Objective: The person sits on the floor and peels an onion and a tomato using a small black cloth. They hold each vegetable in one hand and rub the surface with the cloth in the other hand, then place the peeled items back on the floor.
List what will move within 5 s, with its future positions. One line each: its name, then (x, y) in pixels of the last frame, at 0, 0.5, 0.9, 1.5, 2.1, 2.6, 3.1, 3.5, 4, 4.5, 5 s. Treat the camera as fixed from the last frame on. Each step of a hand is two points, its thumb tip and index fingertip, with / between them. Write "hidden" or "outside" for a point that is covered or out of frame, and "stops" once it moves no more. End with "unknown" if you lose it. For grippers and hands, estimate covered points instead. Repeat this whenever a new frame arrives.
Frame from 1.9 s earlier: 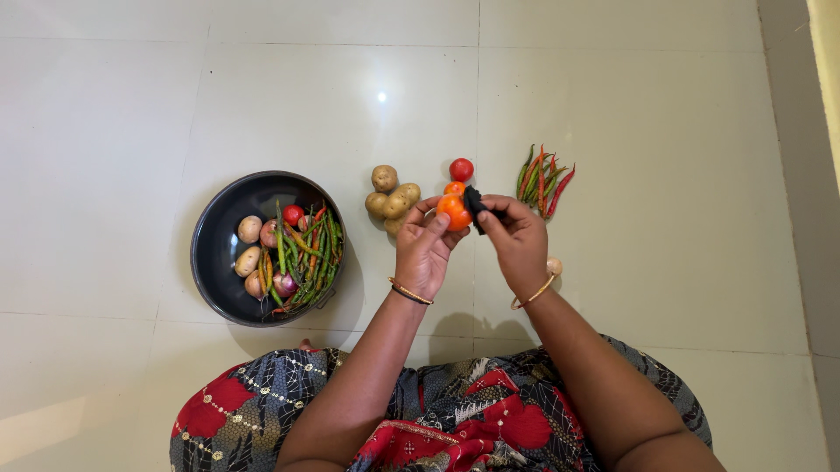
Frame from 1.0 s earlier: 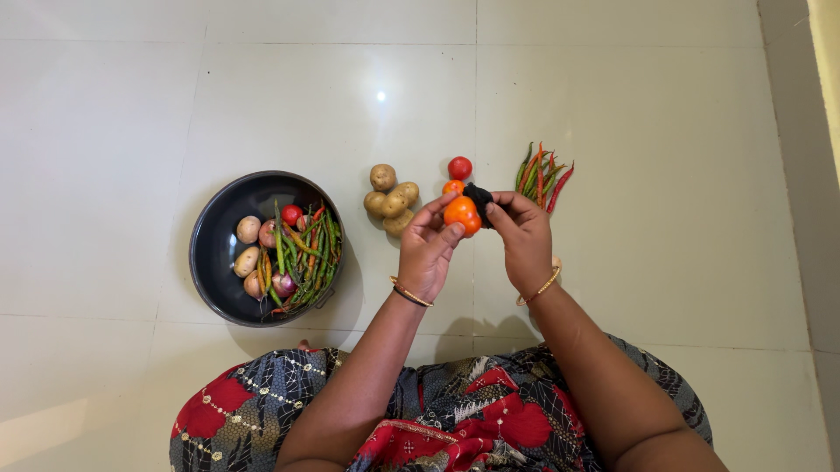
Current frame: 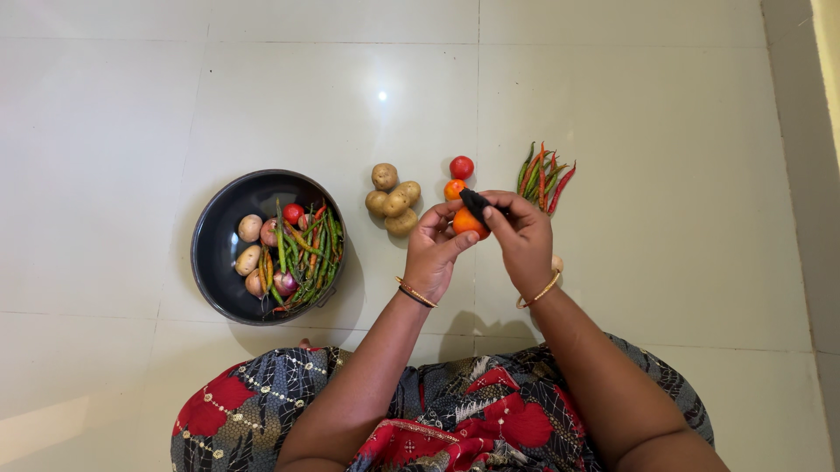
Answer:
orange tomato: (469, 223) (450, 207) (448, 206) (452, 208) (450, 210) (463, 215) (444, 203) (468, 218) (473, 215) (454, 206) (480, 218)
small black cloth: (476, 206) (474, 210) (469, 209) (477, 204) (470, 207) (482, 198) (467, 210) (479, 199) (483, 192) (476, 205) (486, 189)
left hand: (472, 235)/(463, 204) (454, 221)/(437, 191) (454, 217)/(445, 188) (450, 217)/(445, 188) (457, 220)/(450, 191) (463, 225)/(455, 194) (449, 212)/(437, 186) (474, 229)/(466, 196) (473, 231)/(464, 196) (460, 218)/(445, 190) (483, 234)/(470, 201)
right hand: (489, 209)/(482, 200) (481, 212)/(477, 207) (473, 220)/(476, 210) (482, 210)/(479, 204) (475, 218)/(476, 208) (492, 204)/(485, 203) (474, 215)/(471, 209) (489, 205)/(485, 198) (498, 198)/(486, 196) (482, 211)/(480, 204) (503, 194)/(493, 191)

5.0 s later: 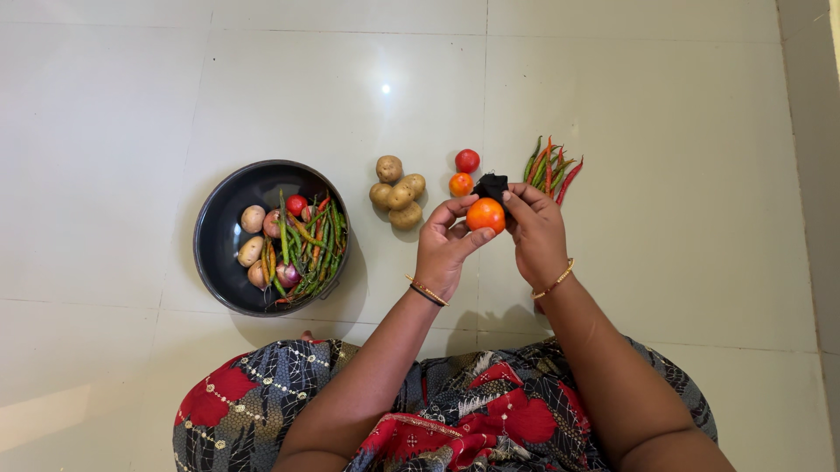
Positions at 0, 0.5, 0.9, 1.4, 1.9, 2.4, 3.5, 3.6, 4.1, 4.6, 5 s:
orange tomato: (486, 216) (447, 198) (453, 205) (474, 216) (447, 200) (472, 217) (455, 205) (459, 205) (470, 209) (445, 196) (455, 204)
small black cloth: (492, 187) (472, 207) (473, 208) (483, 194) (467, 206) (479, 199) (474, 202) (480, 200) (486, 194) (467, 214) (475, 202)
left hand: (488, 232)/(475, 199) (452, 208)/(436, 186) (461, 214)/(448, 195) (478, 223)/(465, 196) (453, 207)/(437, 187) (481, 225)/(470, 198) (463, 215)/(449, 190) (467, 217)/(454, 190) (471, 222)/(459, 191) (448, 206)/(433, 182) (465, 217)/(453, 188)
right hand: (509, 192)/(499, 189) (479, 213)/(476, 211) (477, 215)/(480, 210) (498, 197)/(487, 195) (475, 214)/(473, 208) (489, 202)/(487, 197) (480, 209)/(481, 201) (485, 206)/(486, 190) (495, 198)/(486, 191) (474, 214)/(470, 202) (484, 212)/(479, 197)

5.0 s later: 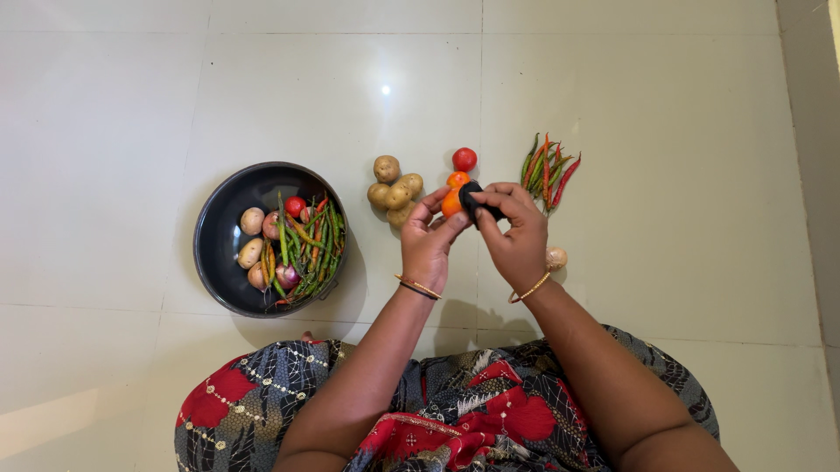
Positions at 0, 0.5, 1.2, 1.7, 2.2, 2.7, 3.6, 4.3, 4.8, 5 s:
orange tomato: (453, 203) (469, 207) (458, 208) (475, 212) (450, 202) (477, 218) (449, 203) (474, 214) (449, 199) (448, 200)
left hand: (463, 216)/(450, 188) (470, 221)/(456, 190) (469, 219)/(456, 192) (477, 228)/(465, 196) (457, 212)/(440, 191) (484, 231)/(470, 203) (456, 212)/(444, 189) (475, 223)/(463, 198) (453, 209)/(436, 187) (458, 212)/(441, 189)
right hand: (482, 210)/(476, 196) (494, 197)/(483, 190) (485, 206)/(477, 197) (499, 195)/(485, 192) (477, 210)/(477, 202) (494, 194)/(481, 195) (479, 210)/(477, 204) (493, 192)/(477, 190) (476, 208)/(472, 196) (476, 210)/(473, 195)

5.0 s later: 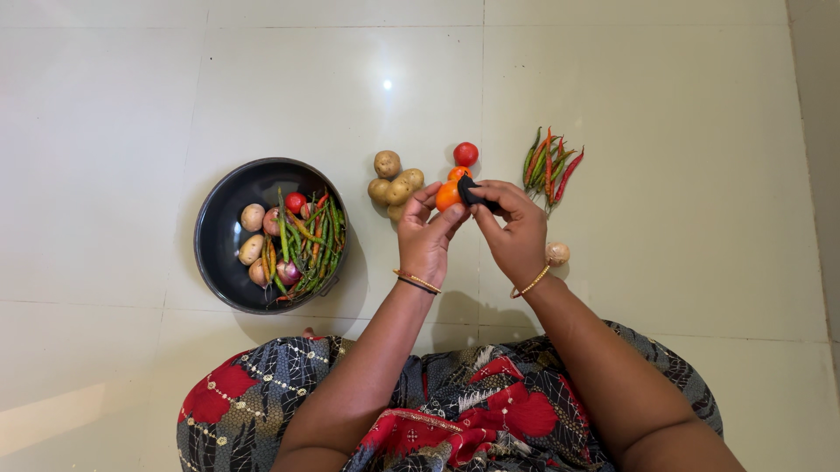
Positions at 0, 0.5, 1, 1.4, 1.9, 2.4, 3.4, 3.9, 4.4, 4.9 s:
orange tomato: (449, 197) (468, 205) (449, 196) (477, 213) (453, 195) (449, 196) (443, 190) (468, 207) (449, 194) (454, 200)
left hand: (459, 209)/(442, 186) (474, 219)/(456, 191) (458, 206)/(440, 184) (479, 220)/(468, 194) (454, 203)/(438, 182) (458, 206)/(443, 183) (447, 199)/(431, 180) (474, 216)/(463, 189) (448, 201)/(436, 182) (460, 206)/(451, 185)
right hand: (477, 206)/(474, 192) (493, 195)/(482, 193) (480, 204)/(477, 196) (494, 193)/(484, 187) (482, 198)/(478, 194) (476, 206)/(474, 195) (475, 205)/(472, 197) (487, 196)/(480, 184) (479, 199)/(472, 189) (478, 202)/(474, 190)

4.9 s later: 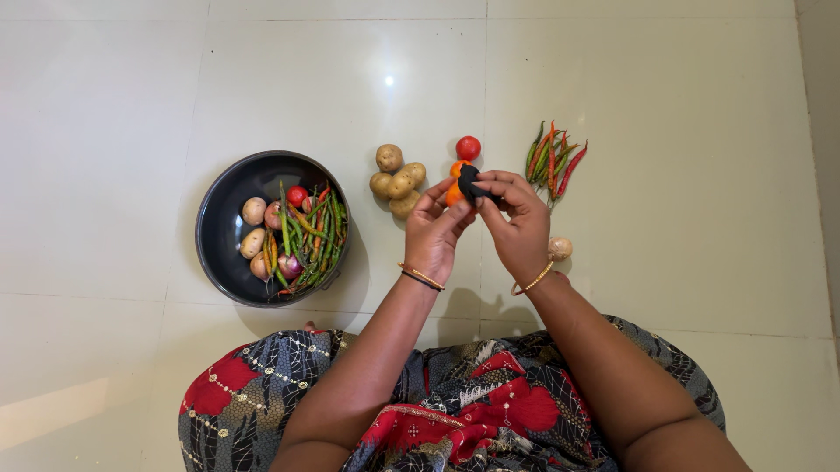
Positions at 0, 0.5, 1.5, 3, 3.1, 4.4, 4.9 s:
orange tomato: (457, 195) (473, 199) (481, 203) (475, 198) (467, 194) stops
left hand: (464, 202)/(454, 181) (472, 210)/(459, 183) (480, 216)/(471, 185) (475, 211)/(460, 183) (468, 206)/(453, 180) (455, 196)/(449, 177) (472, 209)/(460, 179)
right hand: (482, 198)/(477, 186) (501, 182)/(485, 177) (506, 181)/(492, 175) (501, 181)/(490, 180) (495, 184)/(486, 182) (485, 190)/(484, 183) (485, 193)/(484, 183)

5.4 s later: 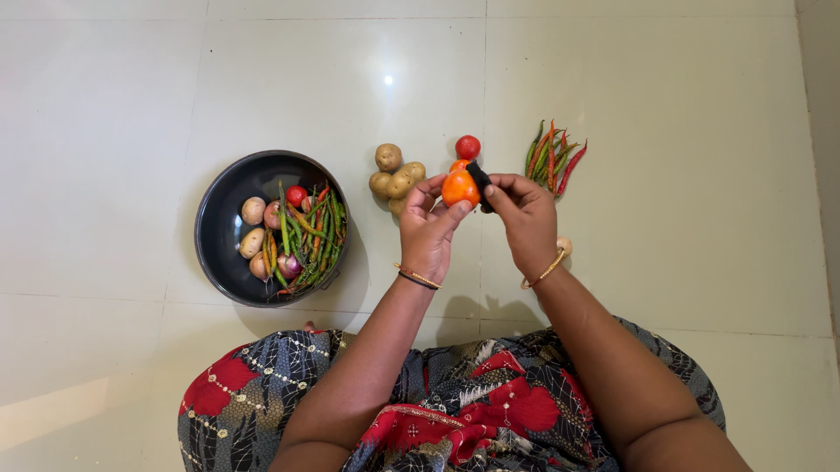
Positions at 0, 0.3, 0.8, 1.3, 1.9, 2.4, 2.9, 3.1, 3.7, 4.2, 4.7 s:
left hand: (464, 205)/(445, 178) (459, 202)/(438, 177) (473, 209)/(461, 179) (460, 201)/(444, 173) (472, 210)/(457, 174) (473, 211)/(458, 175) (470, 208)/(459, 180) (461, 202)/(443, 172) (473, 215)/(462, 180) (449, 196)/(446, 171) (475, 211)/(462, 174)

